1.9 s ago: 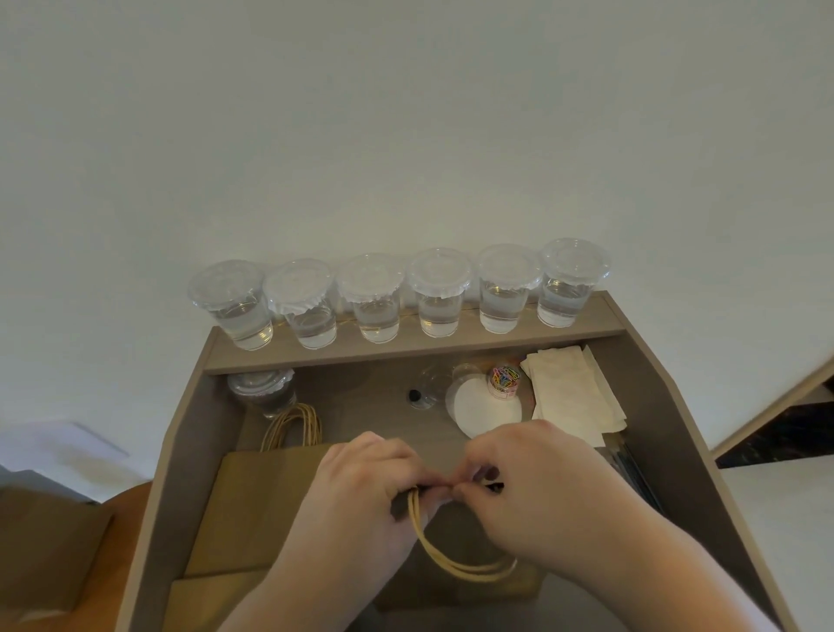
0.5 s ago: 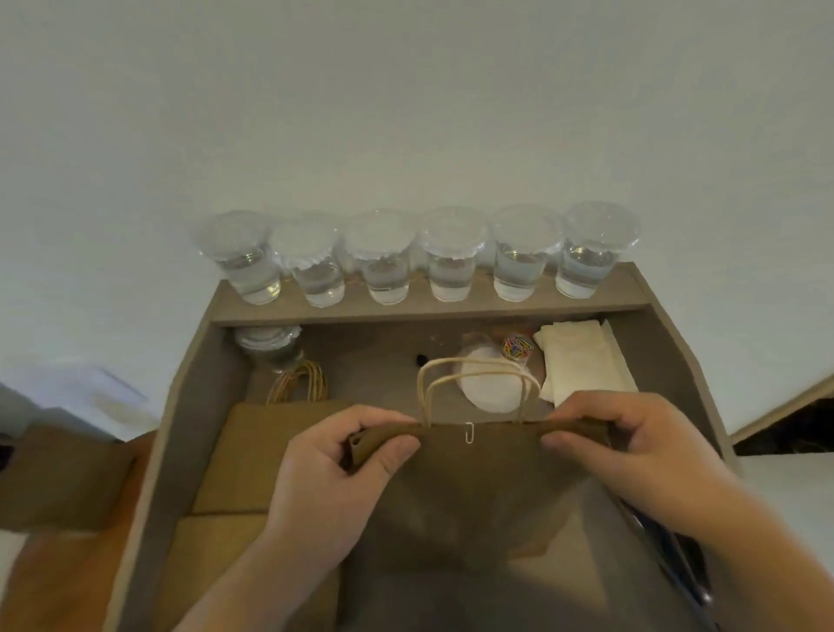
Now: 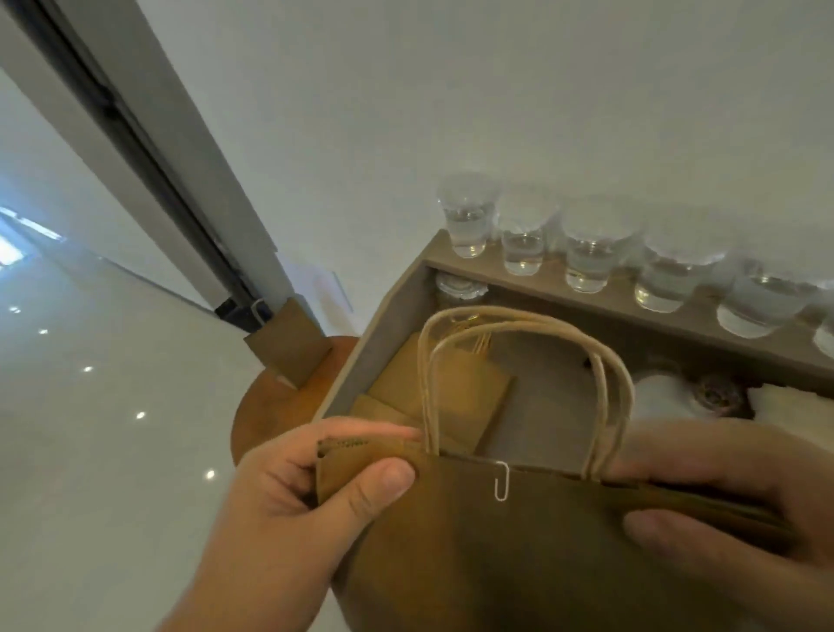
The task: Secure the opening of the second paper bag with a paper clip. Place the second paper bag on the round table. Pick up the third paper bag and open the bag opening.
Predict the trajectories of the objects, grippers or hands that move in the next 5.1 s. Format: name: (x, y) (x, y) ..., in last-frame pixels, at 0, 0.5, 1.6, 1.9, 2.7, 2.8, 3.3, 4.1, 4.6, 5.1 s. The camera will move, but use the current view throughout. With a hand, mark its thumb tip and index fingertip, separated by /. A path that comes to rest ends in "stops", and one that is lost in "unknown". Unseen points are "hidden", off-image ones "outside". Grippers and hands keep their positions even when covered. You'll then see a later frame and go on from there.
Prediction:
brown paper bag with handles: (437, 397) (437, 397) (437, 397) (437, 397) (437, 397) (437, 397) (437, 397) (422, 399) (463, 385) (560, 379)

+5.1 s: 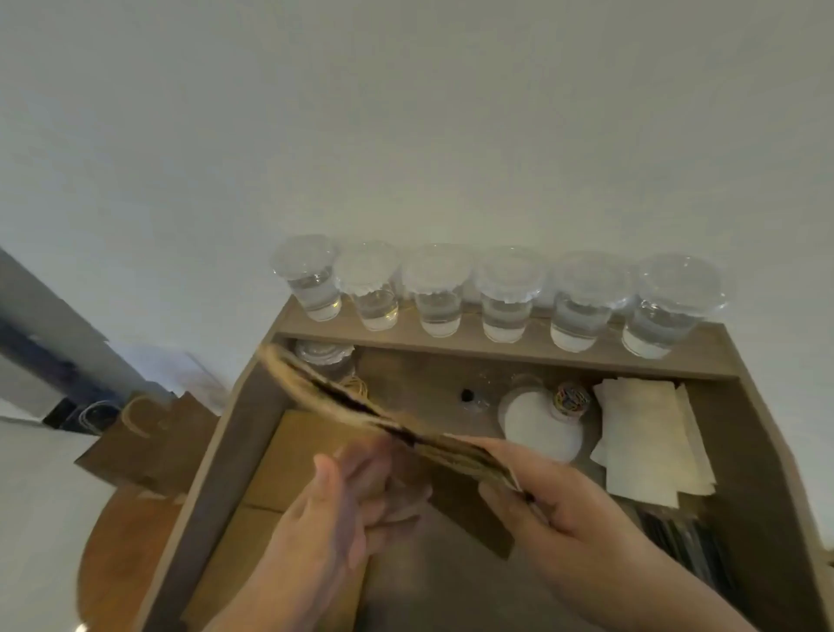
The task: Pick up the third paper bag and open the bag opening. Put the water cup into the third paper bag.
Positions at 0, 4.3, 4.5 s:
brown paper bag with handles: (424, 463) (499, 600) outside
lidded clear plastic water cup: (327, 360) hidden (461, 517)
left hand: (345, 479)/(406, 441) (427, 469)/(435, 485) (429, 475)/(434, 489)

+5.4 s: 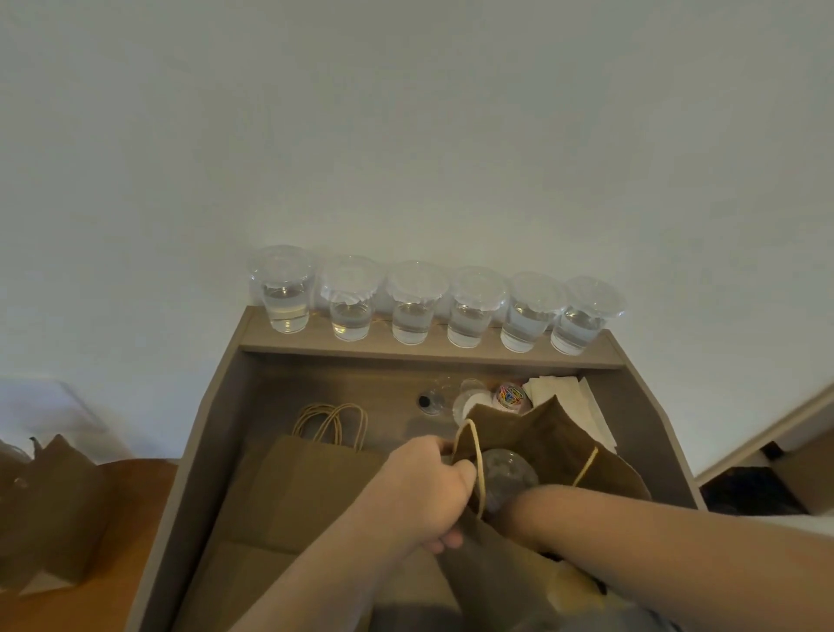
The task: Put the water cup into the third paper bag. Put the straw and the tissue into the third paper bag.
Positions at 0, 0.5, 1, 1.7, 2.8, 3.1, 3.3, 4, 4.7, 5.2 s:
brown paper bag with handles: (547, 521) (544, 530) (527, 508) (491, 538) (544, 513) stops
black wrapped straw: hidden hidden hidden (546, 460) (526, 458) (520, 458) (520, 458) (520, 458) hidden hidden
white tissue: (567, 404) (567, 404) (567, 404) (567, 404) (567, 404) (567, 404) (578, 413) (712, 332) (560, 483) (490, 482)
left hand: (465, 461)/(466, 455) (482, 484)/(476, 488) (475, 462)/(457, 420) (466, 454)/(491, 443) (509, 501)/(468, 503) (468, 440)/(436, 498) (484, 456)/(471, 504) (471, 463)/(468, 457) (463, 472)/(456, 473) (478, 550)/(451, 460)

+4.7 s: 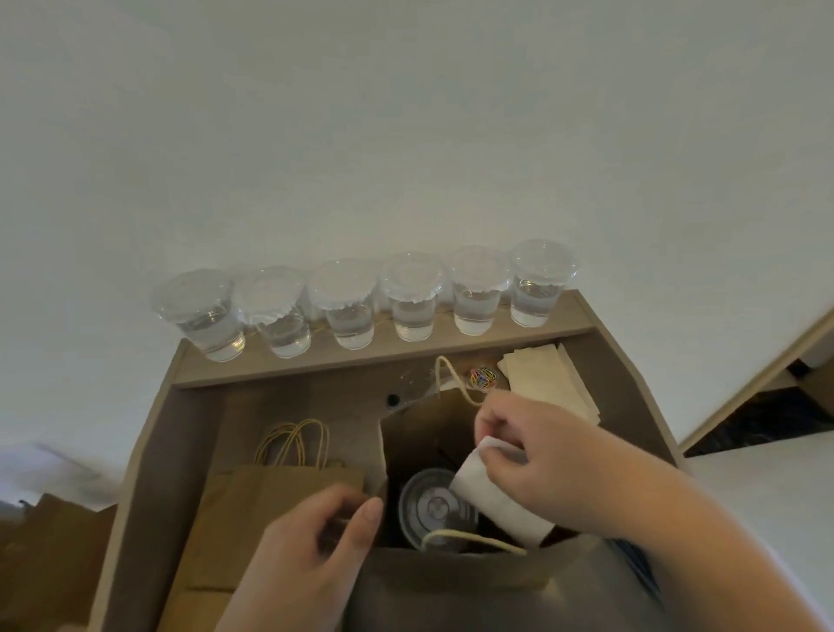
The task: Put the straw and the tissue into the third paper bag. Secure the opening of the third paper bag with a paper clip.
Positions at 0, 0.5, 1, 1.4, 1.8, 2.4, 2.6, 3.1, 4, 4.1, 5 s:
brown paper bag with handles: (469, 547) (469, 547) (473, 515) (479, 510) (482, 515) (471, 507) (466, 496) (464, 486) (462, 498) (464, 500) (466, 560)
white tissue: (499, 493) (427, 502) (449, 480) hidden hidden hidden hidden hidden hidden hidden hidden
left hand: (374, 508)/(380, 502) (408, 587)/(386, 481) (421, 554)/(413, 505) (426, 492)/(381, 453) (420, 484)/(421, 478) (406, 504)/(401, 482) (411, 504)/(404, 472) (410, 486)/(398, 463) (404, 505)/(402, 467) (402, 507)/(399, 466) (437, 416)/(442, 384)
right hand: (479, 450)/(479, 450) (645, 467)/(599, 459) (534, 522)/(522, 500) (532, 484)/(546, 440) (519, 458)/(506, 460) (499, 378)/(489, 377) (482, 376)/(483, 383) (473, 376)/(480, 390) (477, 373)/(482, 377) (483, 373)/(487, 383) (452, 410)/(454, 397)

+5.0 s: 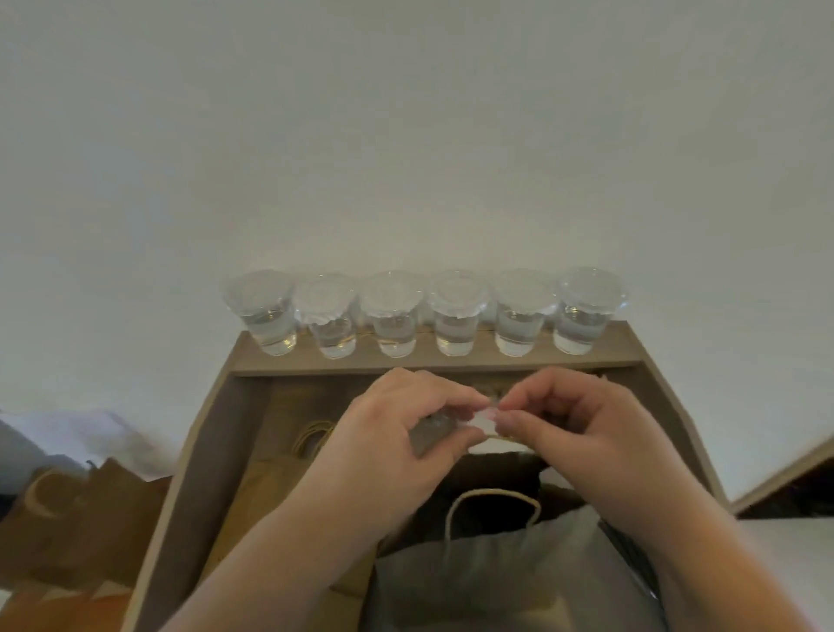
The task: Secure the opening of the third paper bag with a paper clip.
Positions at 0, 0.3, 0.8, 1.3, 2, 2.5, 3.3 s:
brown paper bag with handles: (489, 560) (489, 560) (489, 560) (505, 559) (492, 569) (488, 569) (470, 541)
pink paper clip: (493, 412) (492, 428) (488, 416) (498, 444) (474, 488) stops
left hand: (478, 428)/(486, 397) (481, 428)/(488, 407) (474, 426)/(486, 415) (494, 560)/(467, 436) (487, 487)/(483, 488) (484, 504)/(478, 489) (429, 521)/(426, 450)
right hand: (494, 423)/(497, 411) (497, 419)/(492, 418) (503, 414)/(493, 410) (495, 435)/(492, 432) (480, 484)/(477, 482) (478, 482)/(479, 484) (569, 483)/(549, 437)

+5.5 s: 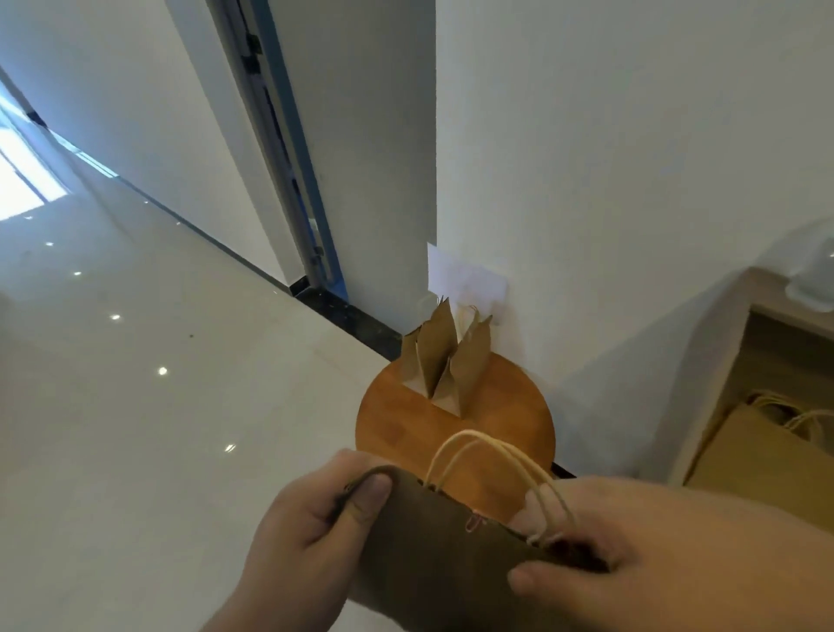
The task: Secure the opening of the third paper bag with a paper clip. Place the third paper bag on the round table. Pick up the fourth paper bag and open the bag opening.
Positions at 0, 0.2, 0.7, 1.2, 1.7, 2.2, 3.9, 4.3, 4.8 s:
brown paper bag with handles: hidden (447, 472) (504, 416) (490, 355) (505, 358) stops
brown paper bag with handles: (769, 469) (769, 469) (769, 469) (769, 469) (769, 469) (762, 518) outside outside outside

